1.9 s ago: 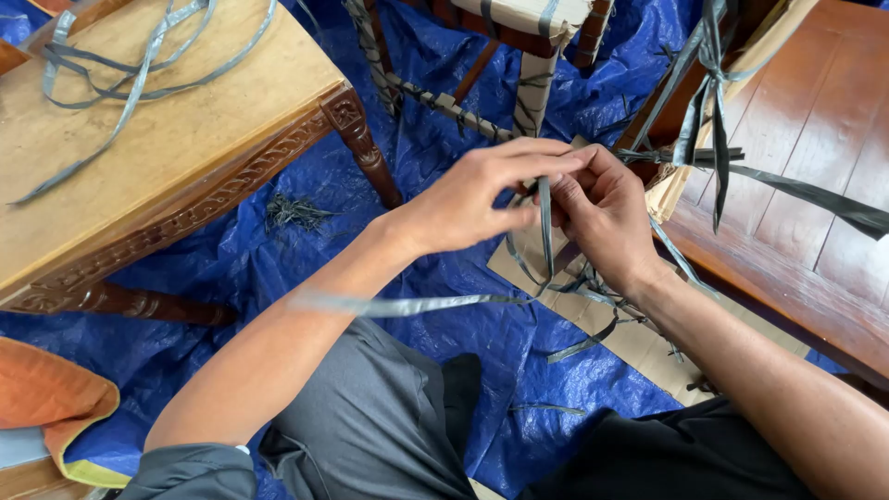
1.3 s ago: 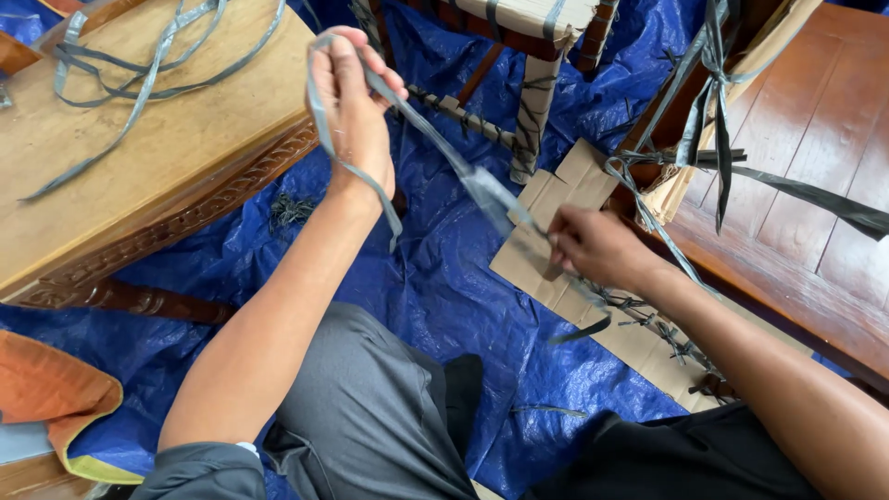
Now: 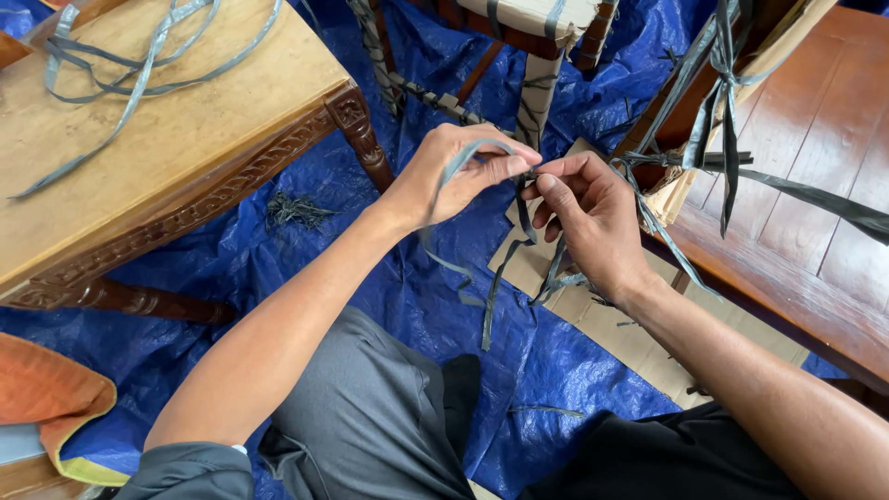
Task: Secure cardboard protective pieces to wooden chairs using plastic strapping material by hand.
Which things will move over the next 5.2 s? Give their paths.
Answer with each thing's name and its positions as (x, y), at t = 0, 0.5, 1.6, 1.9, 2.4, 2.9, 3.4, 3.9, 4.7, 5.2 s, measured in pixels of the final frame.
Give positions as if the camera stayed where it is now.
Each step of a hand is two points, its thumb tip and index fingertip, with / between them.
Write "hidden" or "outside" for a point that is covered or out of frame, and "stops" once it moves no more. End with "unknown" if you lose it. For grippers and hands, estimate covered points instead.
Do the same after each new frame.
grey plastic strap: (525, 187) (474, 197) (535, 204) (543, 213) (538, 179) (510, 149) (530, 168) (537, 182) (488, 168) (525, 205)
left hand: (522, 165)/(534, 156) (343, 27)/(363, 12) (526, 215)/(545, 154) (529, 198)/(541, 182) (521, 168)/(520, 161) (436, 73)/(439, 69) (498, 146)/(501, 148) (539, 202)/(530, 178) (433, 92)/(437, 97) (487, 209)/(492, 210)
right hand: (546, 179)/(542, 179) (541, 272)/(546, 280) (535, 189)/(529, 194) (538, 187)/(529, 193) (533, 193)/(531, 200) (529, 243)/(528, 247) (557, 175)/(530, 182) (528, 201)/(521, 220) (539, 235)/(536, 254) (537, 191)/(516, 185)

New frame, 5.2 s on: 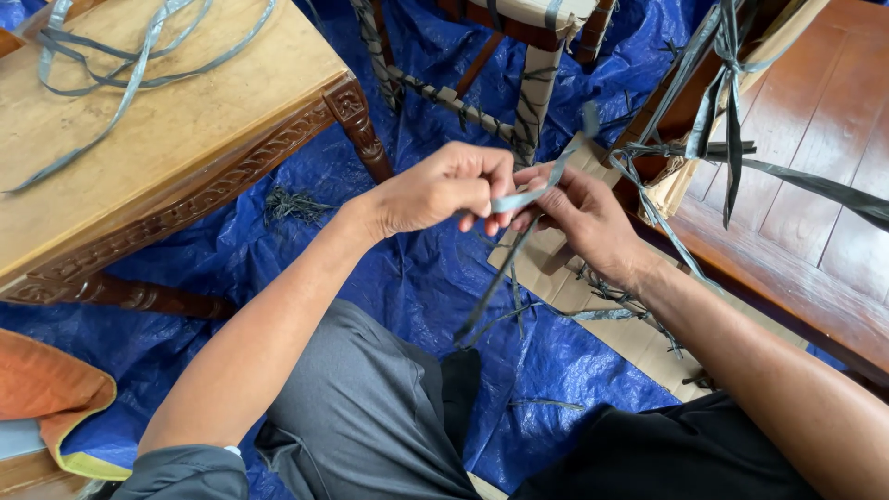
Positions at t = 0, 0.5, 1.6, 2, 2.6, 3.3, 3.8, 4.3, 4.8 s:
grey plastic strap: (525, 199) (528, 193) (546, 171) (538, 189) (527, 189) (511, 160) (548, 166) (535, 194) (536, 192)
left hand: (487, 203)/(492, 204) (537, 212)/(515, 189) (480, 147)/(479, 158) (522, 206)/(506, 189) (521, 199)/(512, 197) (450, 75)/(450, 101) (500, 157)/(482, 169) (540, 223)/(511, 204) (533, 227)/(525, 186)
right hand: (537, 185)/(516, 179) (522, 212)/(520, 238) (534, 193)/(524, 174) (537, 187)/(530, 209) (516, 208)/(511, 228) (536, 211)/(530, 231) (542, 181)/(527, 191) (535, 193)/(525, 210) (532, 191)/(521, 203)

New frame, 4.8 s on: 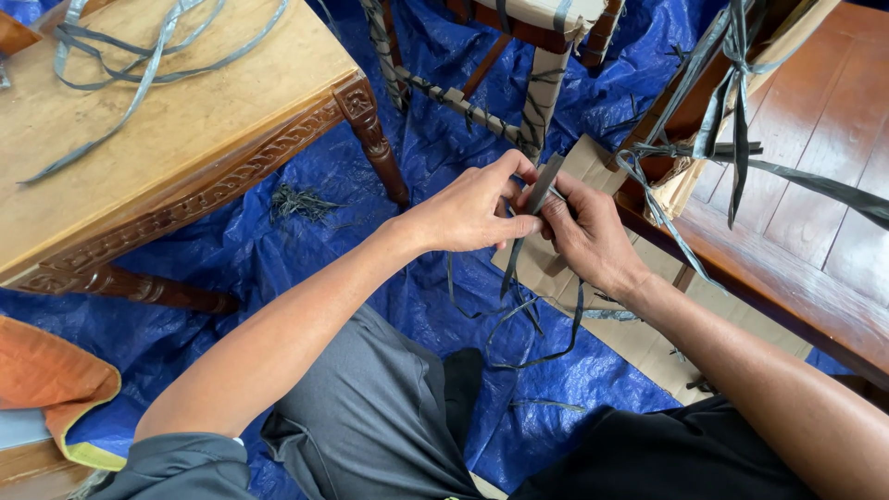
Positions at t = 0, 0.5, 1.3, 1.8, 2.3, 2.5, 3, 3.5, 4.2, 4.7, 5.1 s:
grey plastic strap: (540, 192) (541, 171) (568, 297) (566, 297) (565, 292) (565, 292) (575, 296) (567, 279) (554, 312) (556, 291) (538, 283)
grey plastic strap: (146, 78) (146, 78) (146, 78) (146, 78) (146, 78) (146, 78) (146, 78) (146, 78) (146, 78) (120, 53) (305, 42)
looped grey plastic strap: (69, 42) (69, 42) (69, 42) (69, 42) (69, 42) (69, 42) (69, 42) (69, 42) (69, 42) (69, 42) (102, 63)
left hand: (536, 226)/(529, 185) (530, 196)/(521, 179) (510, 140)/(518, 162) (529, 169)/(530, 188) (545, 194)/(537, 209) (545, 195)/(535, 210) (545, 188)/(530, 193) (548, 197)/(548, 182) (326, 54)/(320, 47) (303, 48)/(299, 30) (447, 164)/(458, 140)
right hand: (537, 190)/(525, 202) (542, 187)/(540, 194) (583, 159)/(567, 162) (568, 170)/(558, 163) (551, 186)/(554, 188) (551, 187)/(554, 188) (572, 167)/(546, 176) (576, 169)/(544, 177) (573, 192)/(558, 192) (577, 180)/(592, 219) (526, 171)/(499, 177)

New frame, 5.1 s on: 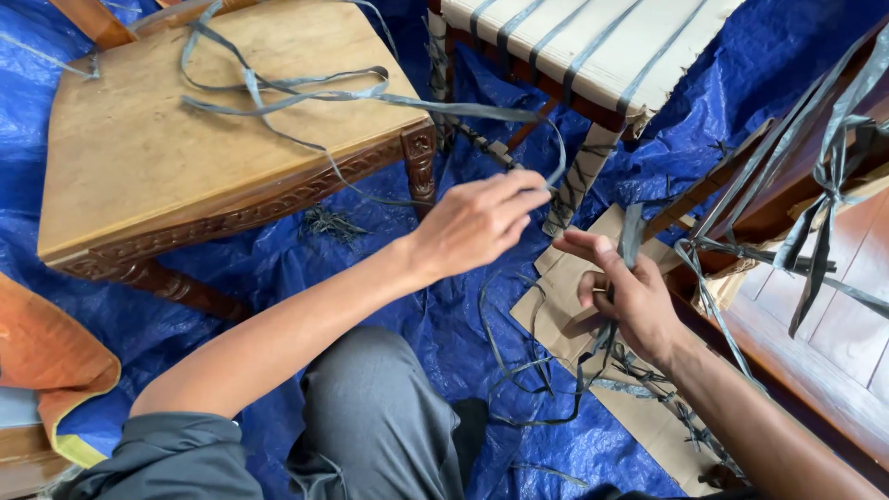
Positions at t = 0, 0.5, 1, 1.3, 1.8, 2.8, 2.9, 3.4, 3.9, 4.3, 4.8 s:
grey plastic strap: (594, 347) (558, 306) (638, 377) (682, 420) (645, 444) (670, 388) (660, 380) (662, 394) (659, 398) (647, 392) (652, 394)
grey plastic strap: (472, 111) (503, 121) (665, 169) (672, 262) (687, 302) (770, 180) (742, 184) (767, 219) (743, 247) (724, 258) (736, 252)
looped grey plastic strap: (257, 86) (269, 92) (238, 88) (241, 63) stops
left hand: (525, 217)/(542, 196) (481, 185)/(486, 175) (325, 90)/(313, 72) (361, 100)/(353, 100) (674, 183)/(694, 191) (597, 258)/(617, 233) (617, 204)/(636, 189) (667, 233)/(659, 225) (642, 258)/(631, 244) (649, 262)/(656, 235) (653, 251)/(649, 244)
right hand: (603, 238)/(568, 235) (561, 192)/(548, 185) (818, 295)/(798, 311) (837, 358)/(820, 353) (637, 381)/(631, 371) (695, 236)/(662, 240) (677, 244)/(642, 249) (669, 246)/(656, 242) (653, 251)/(658, 250) (652, 255)/(652, 256) (668, 254)/(668, 259)

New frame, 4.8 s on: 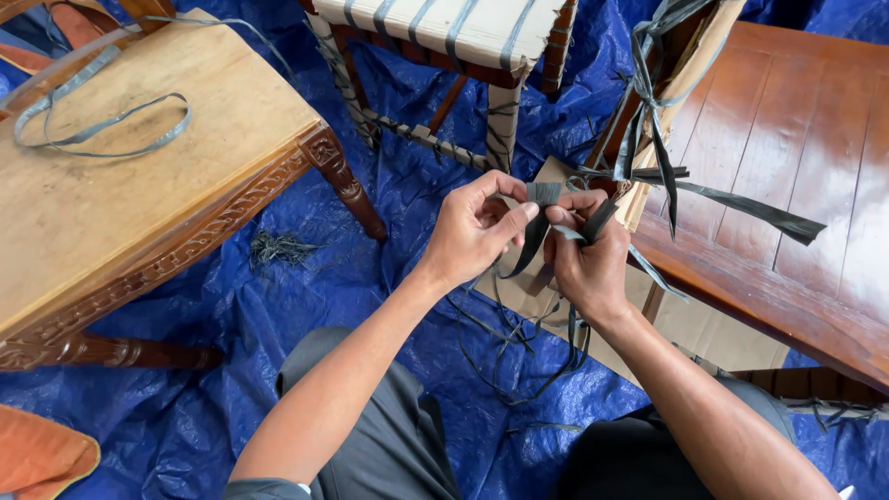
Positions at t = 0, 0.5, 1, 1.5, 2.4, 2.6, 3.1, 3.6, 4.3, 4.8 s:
grey plastic strap: (542, 197) (533, 201) (545, 195) (543, 191) (538, 200) (538, 201) (537, 201) (537, 203) (481, 186) (445, 187)
left hand: (534, 210)/(532, 204) (538, 211)/(525, 201) (535, 202)/(531, 199) (532, 201)/(533, 197) (525, 207)/(517, 204) (528, 211)/(520, 204) (528, 213)/(519, 206) (528, 214)/(520, 209) (403, 134)/(409, 137) (350, 119)/(354, 123)
right hand: (554, 209)/(557, 213) (548, 218)/(544, 208) (549, 209)/(555, 201) (550, 206)/(552, 207) (538, 210)/(547, 211) (539, 212)/(549, 211) (536, 213)/(543, 213) (537, 214)/(544, 214) (579, 209)/(590, 205) (559, 240)/(560, 227)

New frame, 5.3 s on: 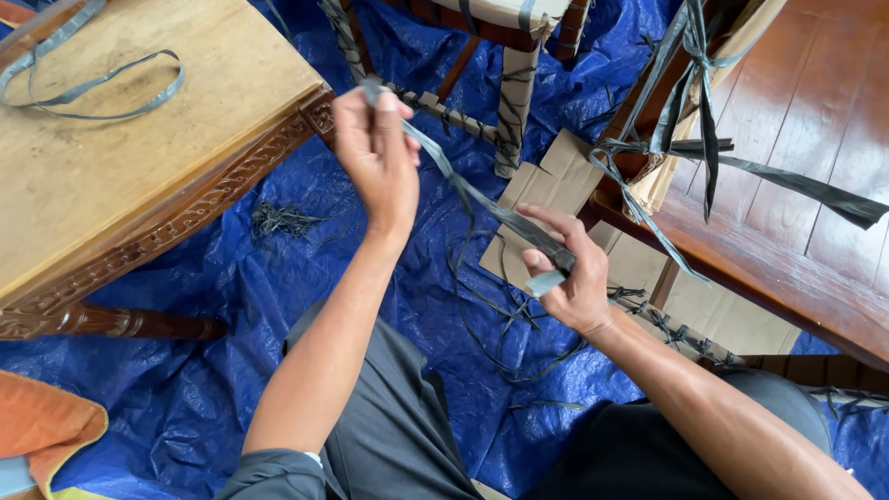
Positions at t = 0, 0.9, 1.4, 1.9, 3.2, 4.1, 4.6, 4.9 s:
grey plastic strap: (563, 356) (568, 363) (575, 358) (555, 362) (546, 368) (552, 366) (563, 348) (561, 347)
grey plastic strap: (458, 181) (529, 219) (544, 249) (481, 231) (462, 221) (527, 236) (544, 210) (548, 205)
left hand: (388, 98)/(389, 98) (534, 202)/(534, 194) (524, 217)/(532, 241) (423, 134)/(453, 151) (398, 121)/(440, 138) (493, 145)/(526, 175) (501, 212)/(514, 174) (531, 217)/(525, 206)
right hand: (528, 249)/(529, 212) (522, 250)/(526, 210) (531, 238)/(524, 231) (524, 263)/(530, 261) (503, 278)/(510, 269) (507, 241)/(521, 216) (533, 202)/(533, 216) (543, 191)/(543, 213)

